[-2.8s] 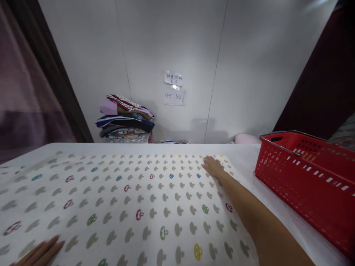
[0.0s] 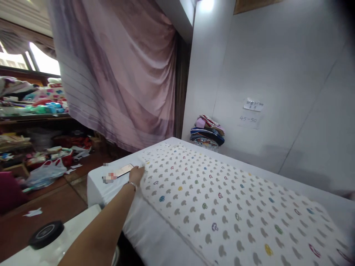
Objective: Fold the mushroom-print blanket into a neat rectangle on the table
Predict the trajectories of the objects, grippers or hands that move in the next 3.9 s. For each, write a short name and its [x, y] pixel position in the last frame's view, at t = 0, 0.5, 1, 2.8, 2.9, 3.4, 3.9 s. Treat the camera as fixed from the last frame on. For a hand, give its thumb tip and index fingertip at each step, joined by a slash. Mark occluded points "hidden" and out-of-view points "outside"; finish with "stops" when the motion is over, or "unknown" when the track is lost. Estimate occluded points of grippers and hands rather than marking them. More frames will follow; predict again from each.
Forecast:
mushroom-print blanket: hidden [253, 222] [246, 215] [252, 214] [256, 222] [249, 216] [247, 219]

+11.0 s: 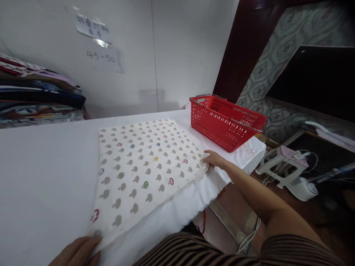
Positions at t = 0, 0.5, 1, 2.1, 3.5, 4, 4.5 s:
mushroom-print blanket: [145, 166] [144, 163] [148, 157] [146, 158] [146, 159] [146, 164] [147, 165]
right hand: [202, 160]/[203, 153] [205, 166]/[208, 168] [206, 166]/[208, 168] [205, 166]/[208, 170] [208, 161]/[208, 155] [209, 164]/[208, 157] [209, 164]/[207, 158]

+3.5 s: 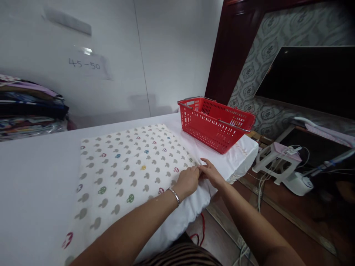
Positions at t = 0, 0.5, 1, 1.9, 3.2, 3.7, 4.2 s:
mushroom-print blanket: [130, 170] [133, 174] [138, 171] [158, 168] [148, 172] stops
left hand: [195, 176]/[198, 172] [179, 188]/[185, 185] [169, 198]/[175, 194] outside [108, 200]/[106, 184] unknown
right hand: [198, 166]/[200, 159] [201, 169]/[199, 162] [201, 169]/[198, 163] [204, 168]/[203, 162] [164, 128]/[165, 128] [166, 126]/[167, 126] [159, 132]/[162, 128]

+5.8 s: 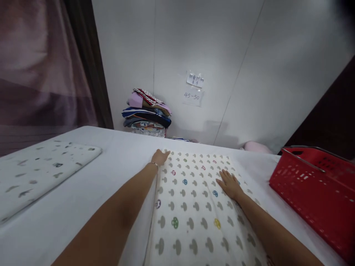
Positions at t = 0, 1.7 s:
mushroom-print blanket: [200, 203] [155, 218]
right hand: [218, 180]/[220, 172] outside

